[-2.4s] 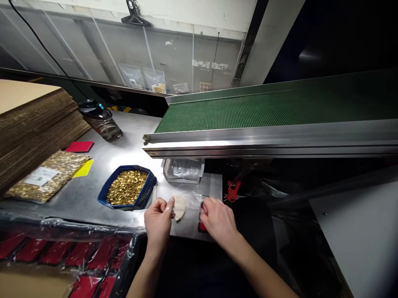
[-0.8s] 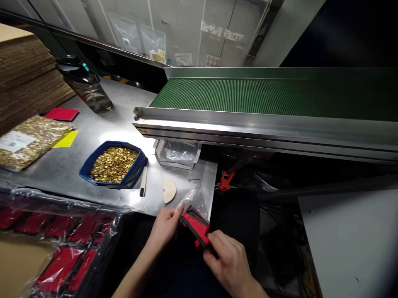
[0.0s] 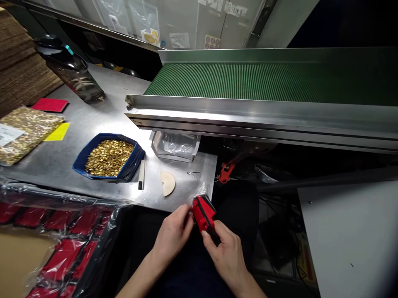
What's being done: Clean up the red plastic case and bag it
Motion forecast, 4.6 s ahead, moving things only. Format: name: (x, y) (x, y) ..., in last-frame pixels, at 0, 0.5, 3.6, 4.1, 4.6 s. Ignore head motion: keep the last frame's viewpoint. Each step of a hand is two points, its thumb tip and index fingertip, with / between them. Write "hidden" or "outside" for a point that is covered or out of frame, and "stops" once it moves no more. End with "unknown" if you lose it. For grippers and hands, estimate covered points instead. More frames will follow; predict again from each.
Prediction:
small clear plastic bag: (199, 197) (198, 208) hidden hidden hidden
small brass insert: hidden hidden hidden (84, 155) (159, 180)
left hand: (191, 213)/(192, 218) (190, 220)/(190, 227) (101, 160)/(96, 159) (93, 151)/(89, 155) (160, 181)/(153, 175)

